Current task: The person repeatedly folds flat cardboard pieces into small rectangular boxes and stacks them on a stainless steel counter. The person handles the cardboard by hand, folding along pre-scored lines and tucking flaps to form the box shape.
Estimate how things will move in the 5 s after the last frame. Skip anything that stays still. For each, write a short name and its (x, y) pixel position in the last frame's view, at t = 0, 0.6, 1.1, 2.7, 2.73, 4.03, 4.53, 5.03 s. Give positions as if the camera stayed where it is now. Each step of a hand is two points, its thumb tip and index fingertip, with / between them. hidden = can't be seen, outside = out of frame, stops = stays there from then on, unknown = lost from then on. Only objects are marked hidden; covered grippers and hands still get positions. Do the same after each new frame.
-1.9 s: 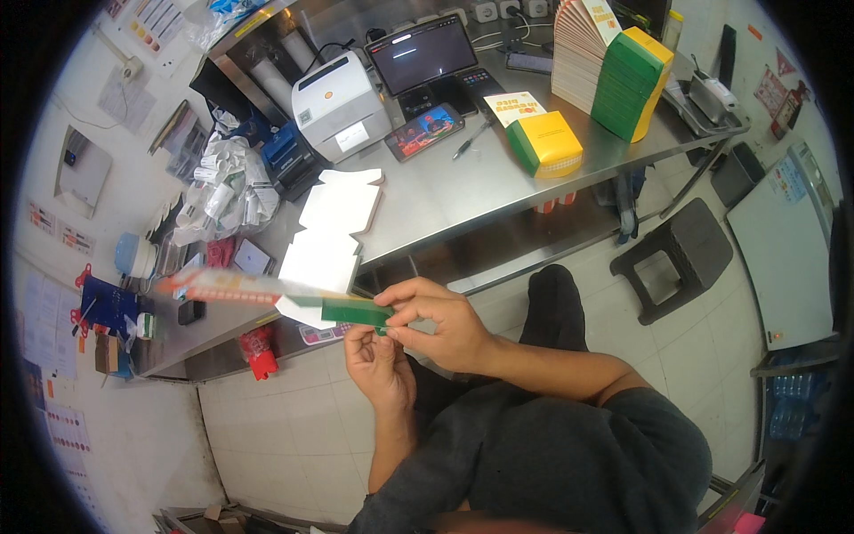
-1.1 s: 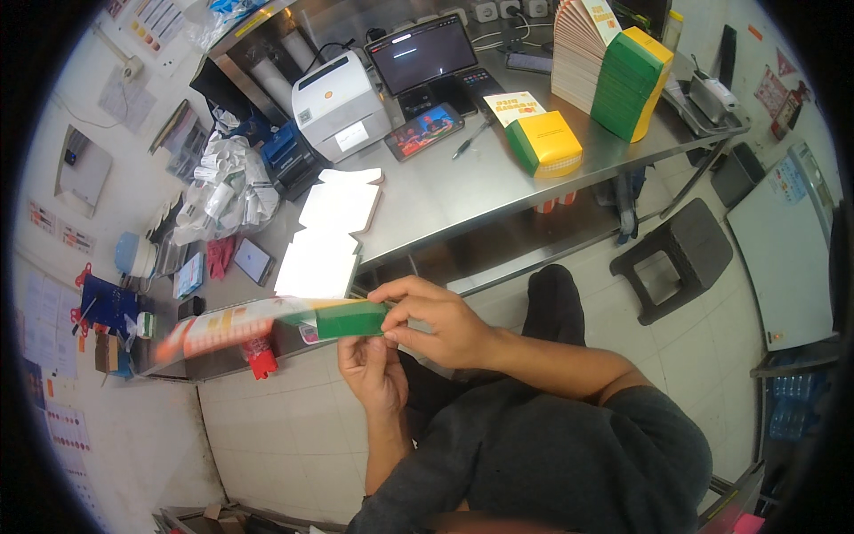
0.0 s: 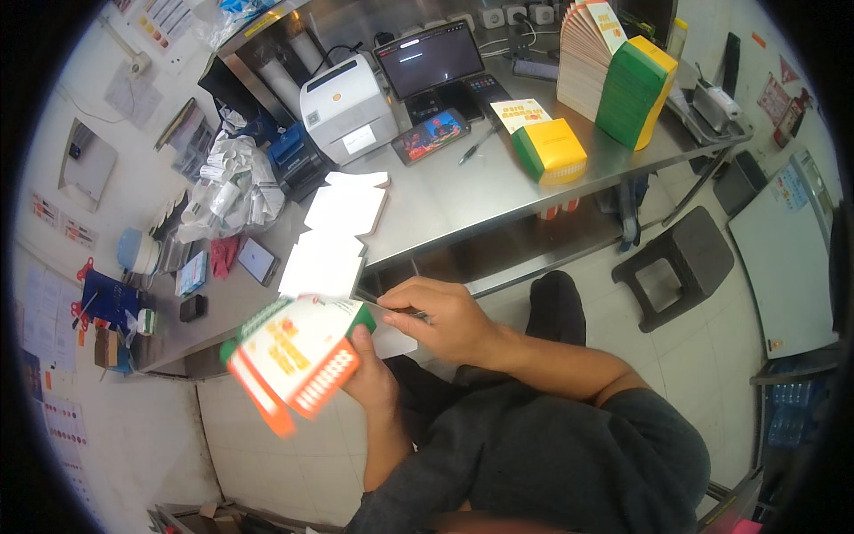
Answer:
printed cardboard burger box: (318, 344) (335, 351) (329, 354) (420, 331) (420, 332) (402, 318) (402, 326) (364, 322)
left hand: (356, 328)/(340, 312) (380, 332)/(366, 315) (371, 331)/(356, 317) (410, 319)/(402, 317) (412, 318)/(404, 315) (410, 321)/(405, 314) (413, 333)/(403, 324) (399, 344)/(390, 325)
right hand: (392, 321)/(383, 305) (397, 318)/(392, 313) (397, 330)/(395, 320) (439, 315)/(432, 299) (440, 314)/(432, 298) (435, 328)/(429, 316) (430, 335)/(423, 323) (427, 348)/(421, 336)

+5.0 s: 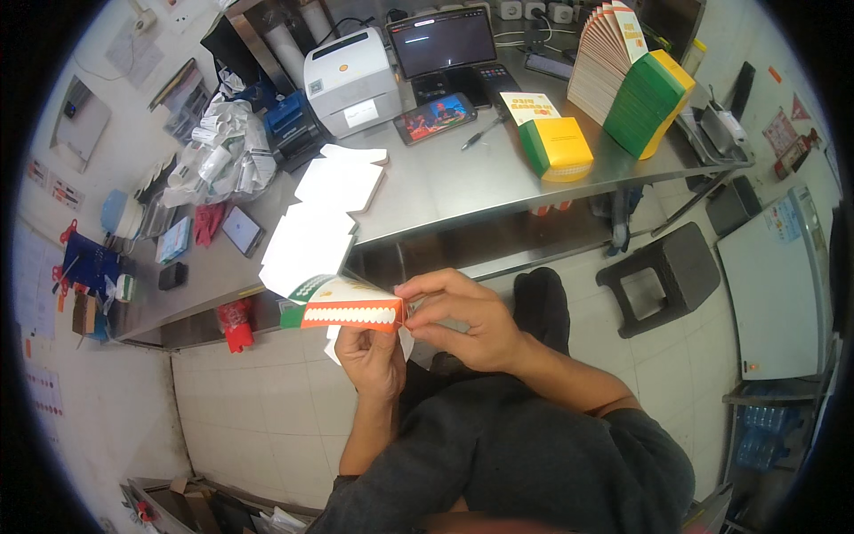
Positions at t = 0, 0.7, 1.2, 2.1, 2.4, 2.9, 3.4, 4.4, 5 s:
printed cardboard burger box: (352, 304) (388, 300) (424, 271) (340, 262) (321, 283) (308, 305) (312, 292) stops
left hand: (386, 329)/(378, 309) (430, 348)/(430, 337) (390, 332)/(397, 328) (403, 319)/(393, 310) (393, 301)/(390, 303) (395, 308)/(393, 303) (388, 310)/(389, 307) (388, 317)/(384, 305) (402, 324)/(394, 311)
right hand: (417, 336)/(412, 324) (481, 272)/(475, 249) (469, 255)/(462, 236) (410, 286)/(401, 281) (408, 294)/(404, 279) (405, 304)/(401, 288) (404, 311)/(403, 303) (407, 318)/(406, 310) (408, 329)/(404, 295)

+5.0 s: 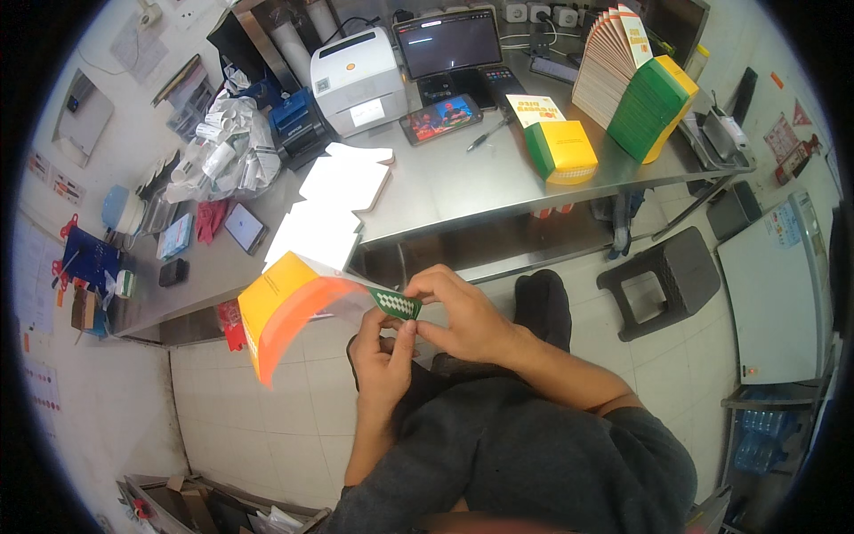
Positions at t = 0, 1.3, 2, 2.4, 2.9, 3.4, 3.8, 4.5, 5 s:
printed cardboard burger box: (318, 296) (376, 295) (407, 328) (412, 328) (407, 328) (406, 323) (406, 321) (416, 338) (416, 337)
left hand: (406, 323)/(399, 310) (421, 311)/(400, 292) (408, 323)/(407, 315) (411, 327)/(413, 322) (406, 329)/(400, 312) (422, 326)/(410, 305) (430, 335)/(423, 317) (403, 313)/(399, 312) (406, 314)/(402, 317)
right hand: (413, 328)/(409, 294) (432, 289)/(427, 278) (424, 324)/(424, 316) (424, 319)/(422, 315) (420, 326)/(418, 322) (427, 326)/(413, 303) (417, 325)/(405, 297) (424, 308)/(423, 298) (420, 311)/(415, 304)

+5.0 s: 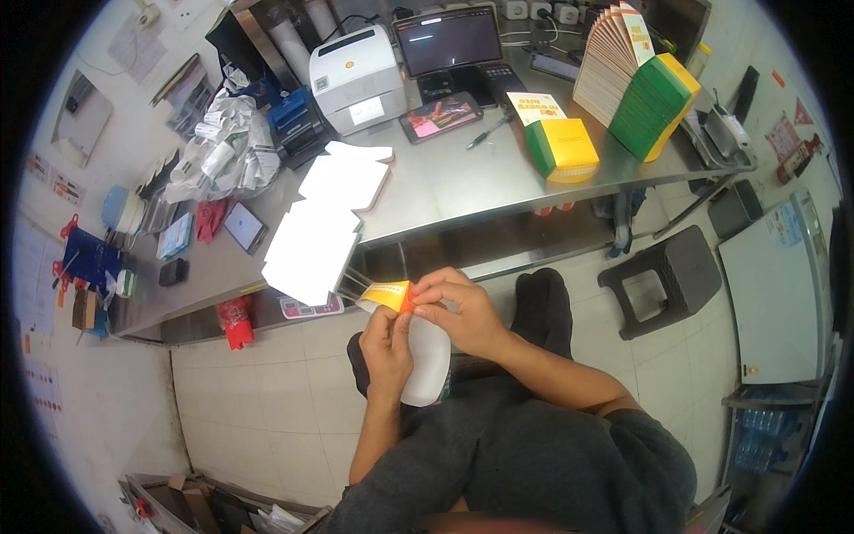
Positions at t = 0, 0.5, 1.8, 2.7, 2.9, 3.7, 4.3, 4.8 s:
printed cardboard burger box: (416, 336) (398, 319) (458, 331) (448, 345) (450, 336) (436, 336) (419, 301) (419, 292)
left hand: (406, 313)/(402, 316) (397, 316)/(393, 309) (384, 307)/(394, 292) (413, 296)/(417, 289) (420, 298)/(427, 291) (416, 311)/(418, 298) (432, 319)/(437, 314) (410, 315)/(412, 301)
right hand: (420, 310)/(415, 303) (417, 319)/(413, 309) (453, 280)/(449, 278) (432, 286)/(438, 310) (437, 275)/(444, 293) (431, 295)/(442, 306) (429, 306)/(423, 292) (438, 301)/(426, 287)

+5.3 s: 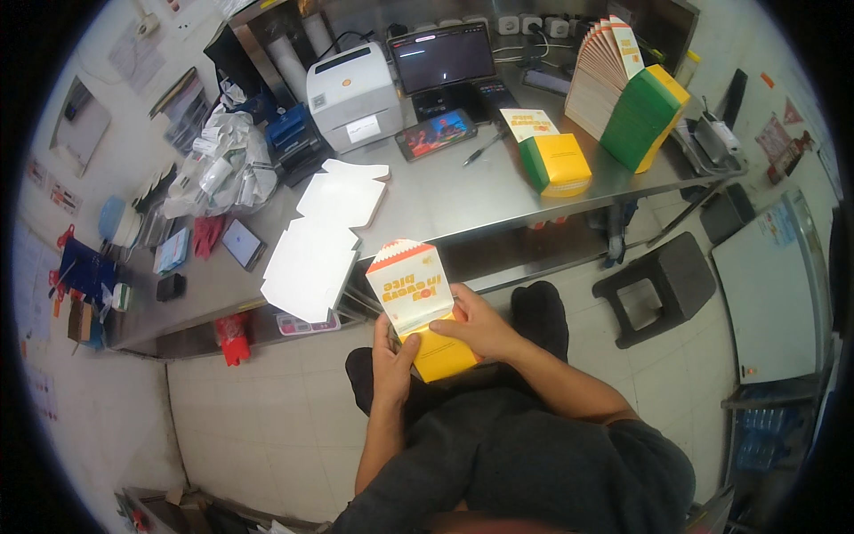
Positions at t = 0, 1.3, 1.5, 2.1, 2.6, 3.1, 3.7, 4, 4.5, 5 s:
printed cardboard burger box: (422, 315) (536, 141) (530, 141) (543, 146) (552, 131) (544, 134) stops
left hand: (414, 335)/(398, 308) (418, 334)/(414, 310) (419, 335)/(418, 313) (418, 341)/(420, 322) (423, 338)/(426, 322) (547, 366)/(565, 312) (608, 385)/(630, 317) (607, 387)/(627, 319) stops
right hand: (435, 316)/(430, 300) (555, 130)/(548, 122) (542, 136)/(532, 130) (551, 129)/(553, 135) (597, 135)/(592, 133) (568, 130)/(565, 134) stops

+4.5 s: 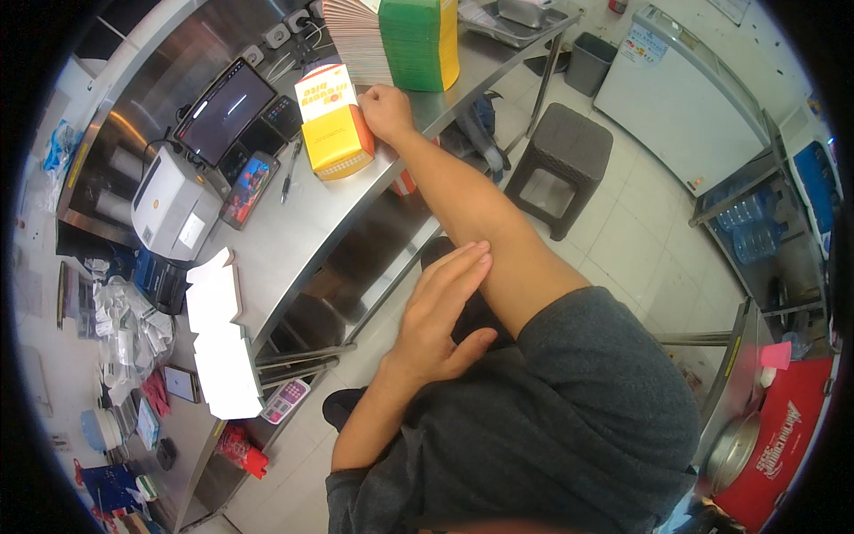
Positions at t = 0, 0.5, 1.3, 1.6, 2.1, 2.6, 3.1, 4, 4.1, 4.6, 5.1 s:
flat cardboard box blank: (222, 332) (222, 332) (222, 332) (222, 332) (222, 332) (215, 333) (215, 330) (197, 350) (179, 345) (223, 286) (211, 315)
left hand: (501, 328)/(487, 258) (506, 332)/(487, 255) (517, 339)/(500, 247) (511, 337)/(496, 251) (267, 390)/(235, 389) (242, 390)/(236, 387) (246, 391)/(245, 389) (221, 407)/(211, 400) (213, 415)/(202, 409) (289, 377)/(256, 359) (299, 376)/(295, 369)
right hand: (362, 99)/(363, 104) (360, 99)/(363, 104) (366, 96)/(371, 103) (369, 94)/(372, 101) (384, 88)/(381, 89) (387, 86)/(384, 90) (388, 86)/(385, 90) (385, 89)/(382, 92) (387, 87)/(384, 90) (302, 356)/(265, 306) (297, 357)/(276, 341)

